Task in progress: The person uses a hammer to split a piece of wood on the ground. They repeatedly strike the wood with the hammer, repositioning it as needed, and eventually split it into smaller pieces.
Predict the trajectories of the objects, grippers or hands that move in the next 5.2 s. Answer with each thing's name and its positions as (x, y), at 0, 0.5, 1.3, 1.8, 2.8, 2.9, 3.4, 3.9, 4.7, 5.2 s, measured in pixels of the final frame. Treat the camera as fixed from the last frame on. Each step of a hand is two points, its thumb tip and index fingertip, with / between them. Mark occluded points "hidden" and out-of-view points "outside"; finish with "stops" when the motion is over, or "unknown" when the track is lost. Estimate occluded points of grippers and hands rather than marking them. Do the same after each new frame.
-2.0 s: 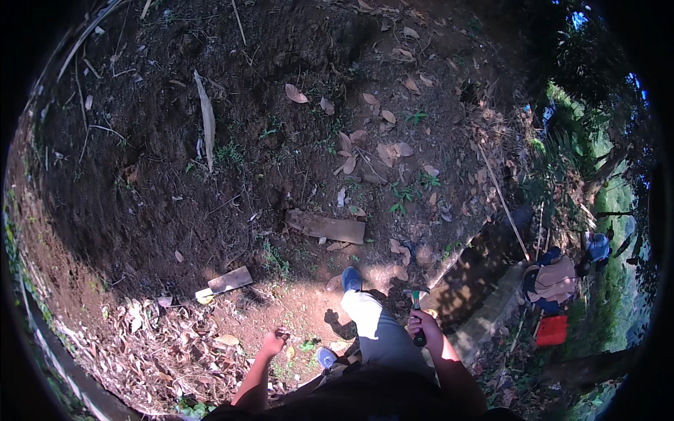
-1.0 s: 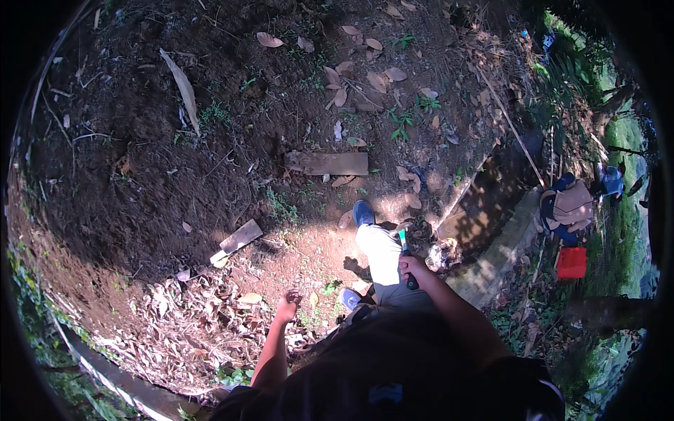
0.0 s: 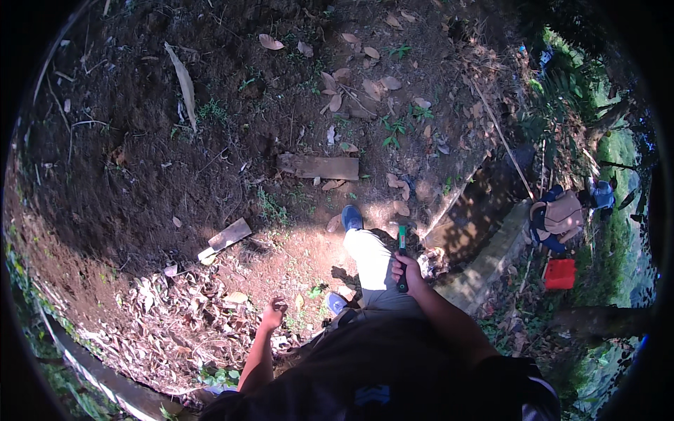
green-handled claw hammer: (402, 246) (403, 247) (400, 258) (402, 263) (405, 266) (403, 262) (392, 259) (392, 255) (386, 257) (382, 241)
short wooden board joined to a pale strip: (226, 239) (226, 239) (226, 239) (226, 239) (226, 239) (226, 239) (226, 239) (228, 237) (213, 269) (267, 323)
left hand: (285, 304)/(280, 297) (289, 301)/(286, 295) (290, 307)/(286, 300) (286, 305)/(283, 298) (293, 301)/(292, 293) (292, 293)/(289, 286) (250, 253)/(240, 238) (236, 243)/(228, 221) (232, 277)/(205, 266) (290, 328)/(254, 319)
right hand: (397, 254)/(395, 253) (398, 268)/(396, 265) (390, 266)/(393, 270) (391, 270)/(393, 273) (396, 273)/(399, 273) (397, 273)/(399, 272) (393, 279)/(395, 278) (391, 274)/(393, 272) (382, 268)/(384, 267) (376, 248)/(378, 251)

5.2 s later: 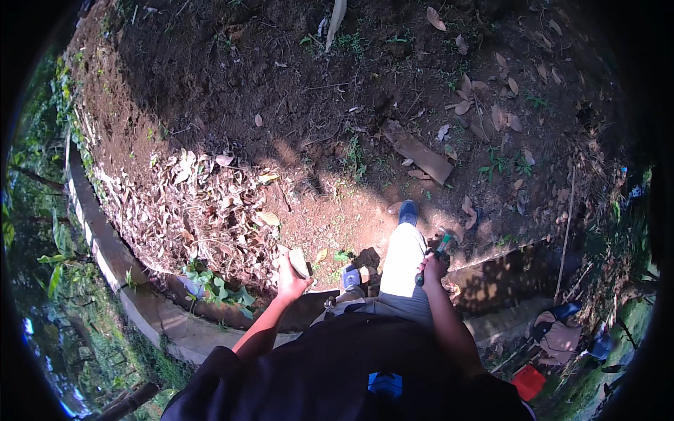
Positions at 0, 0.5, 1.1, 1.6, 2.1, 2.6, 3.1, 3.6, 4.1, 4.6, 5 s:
green-handled claw hammer: (438, 253) (449, 274) (459, 312) (449, 329) (452, 316) (459, 317) (455, 322) (456, 333) (442, 337) (433, 361) (442, 346)
short wooden board joined to a pale strip: (297, 262) (286, 281) (285, 276) (286, 282) (284, 280) (286, 268) (287, 267) (287, 271) (305, 261) (306, 254) (316, 263)
left hand: (313, 279)/(285, 251) (299, 295)/(275, 270) (293, 289)/(281, 267) (292, 297)/(279, 271) (291, 298)/(275, 266) (294, 285)/(283, 259) (291, 281)/(285, 257) (290, 282)/(286, 261) (302, 277)/(307, 256) (302, 269)/(308, 248) (310, 276)/(315, 254)
right hand: (429, 255)/(429, 259) (438, 272)/(439, 275) (451, 308)/(449, 311) (443, 326)/(443, 328) (443, 317)/(443, 320) (448, 320)/(448, 322) (443, 326)/(444, 326) (447, 334)/(446, 335) (433, 339)/(433, 339) (426, 358)/(425, 359) (432, 349)/(432, 348)

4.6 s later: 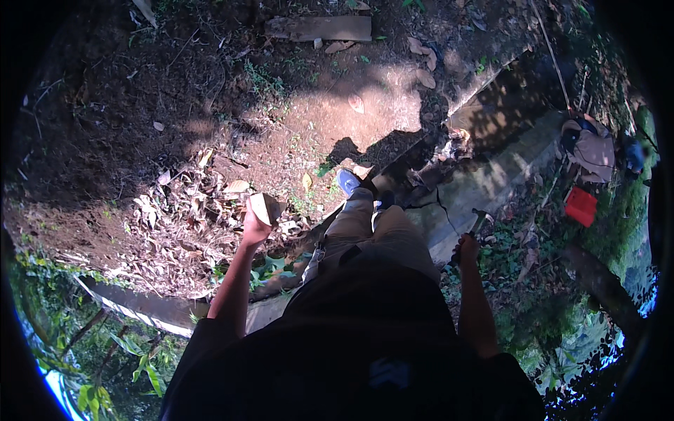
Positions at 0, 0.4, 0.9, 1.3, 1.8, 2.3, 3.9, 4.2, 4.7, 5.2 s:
green-handled claw hammer: (472, 232) (471, 214) (451, 255) (442, 246) (420, 216) (340, 32) (343, 49) (400, 128) (407, 176) (369, 131)
short wooden board joined to a pale strip: (264, 208) (278, 209) (310, 199) (328, 178) (341, 157) (373, 190) (338, 181) (328, 159) (340, 121) (344, 125)
left hand: (277, 221)/(266, 199) (288, 222)/(276, 199) (310, 211)/(308, 185) (327, 192)/(322, 158) (345, 167)/(332, 143) (386, 194)/(367, 181) (347, 187)/(333, 174) (342, 166)/(324, 152) (343, 133)/(337, 109) (343, 138)/(342, 116)
right hand: (463, 232)/(462, 234) (462, 222)/(462, 220) (447, 265)/(450, 266) (440, 258)/(445, 257) (421, 223)/(425, 222) (341, 46)/(348, 44) (339, 65)/(344, 67) (398, 139)/(400, 144) (405, 185)/(407, 189) (375, 146)/(379, 147)

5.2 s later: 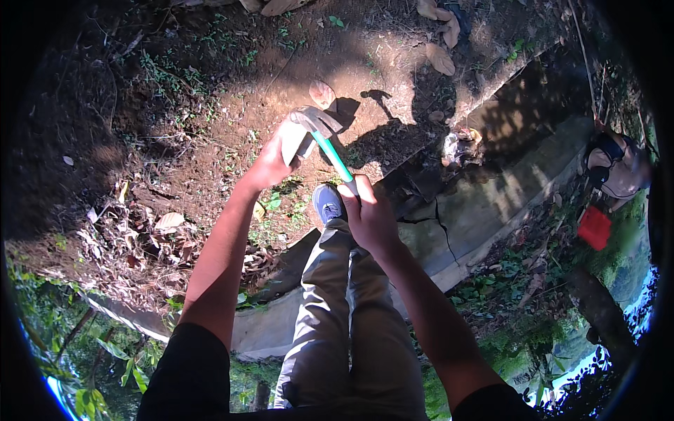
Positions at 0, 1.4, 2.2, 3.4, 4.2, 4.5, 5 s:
green-handled claw hammer: (336, 160) (406, 195) (333, 160) (397, 211) (391, 163) (385, 176) (370, 171)
short wooden board joined to a pale strip: (297, 140) (289, 131) (305, 122) (295, 134) (310, 132) (311, 133) (310, 128)
left hand: (295, 162)/(293, 123) (293, 140)/(282, 115) (296, 138)/(289, 122) (328, 120)/(331, 109) (331, 136)/(321, 111) (315, 140)/(313, 123) (306, 132)/(310, 121)
right hand: (345, 191)/(354, 189) (402, 217)/(406, 215) (338, 194)/(346, 184) (391, 228)/(392, 231) (383, 178)/(383, 183) (378, 189)/(378, 195) (362, 179)/(362, 187)

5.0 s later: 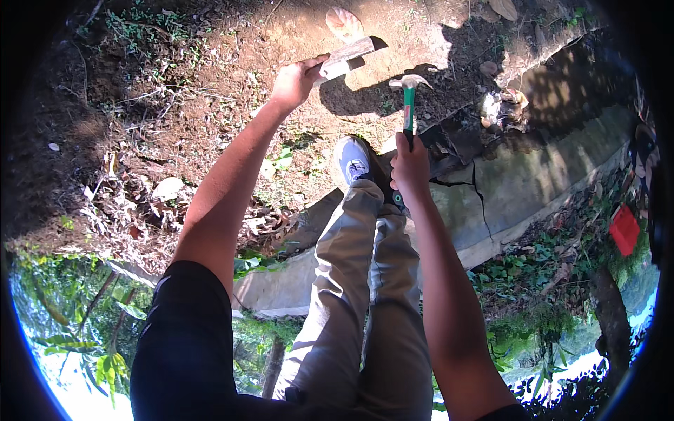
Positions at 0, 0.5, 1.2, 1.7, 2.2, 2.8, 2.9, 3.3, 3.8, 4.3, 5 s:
green-handled claw hammer: (409, 124) (368, 90) (370, 93) (398, 103) (413, 158) (373, 89) (361, 85) (363, 91) (433, 161) (418, 134) (414, 110)
short wooden board joined to a pale strip: (329, 66) (327, 65) (333, 67) (295, 63) (317, 86) (331, 69) (331, 73) (326, 80) (344, 66) (343, 59) (348, 42)
left hand: (323, 72)/(328, 58) (314, 69)/(324, 53) (331, 80)/(327, 51) (304, 70)/(287, 57) (297, 69)/(297, 82) (309, 78)/(307, 87) (314, 94)/(305, 81) (307, 89)/(318, 67) (315, 91)/(312, 67) (322, 85)/(312, 62) (326, 68)/(320, 43)
right hand: (399, 135)/(398, 145) (357, 98)/(359, 108) (360, 99)/(362, 108) (386, 110)/(391, 122) (403, 158)/(403, 170) (360, 97)/(363, 104) (352, 95)/(355, 101) (353, 102)/(356, 108) (424, 168)/(423, 181) (408, 147)/(411, 158) (407, 135)/(406, 144)

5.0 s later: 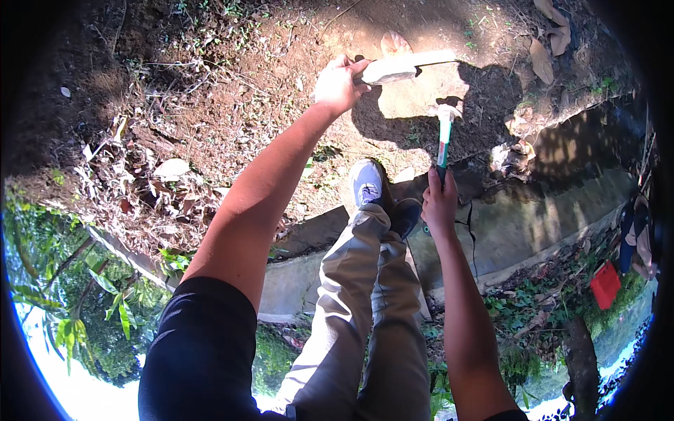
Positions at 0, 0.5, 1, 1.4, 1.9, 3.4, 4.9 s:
green-handled claw hammer: (443, 149) (419, 113) (413, 96) (427, 117) (440, 113) (436, 95) (445, 104)
short wooden board joined to a pale strip: (395, 68) (393, 77) (387, 77) (388, 87) (387, 84) (388, 93) (381, 87)
left hand: (368, 88)/(368, 62) (368, 96)/(368, 70) (346, 90)/(346, 66) (341, 101)/(340, 76) (341, 99)/(338, 75) (344, 103)/(333, 90) (333, 95)/(329, 82)
right hand: (432, 171)/(428, 180) (417, 131)/(423, 133) (410, 119)/(418, 115) (422, 139)/(430, 134) (435, 136)/(440, 130) (442, 116)/(448, 111) (442, 107)/(441, 116)

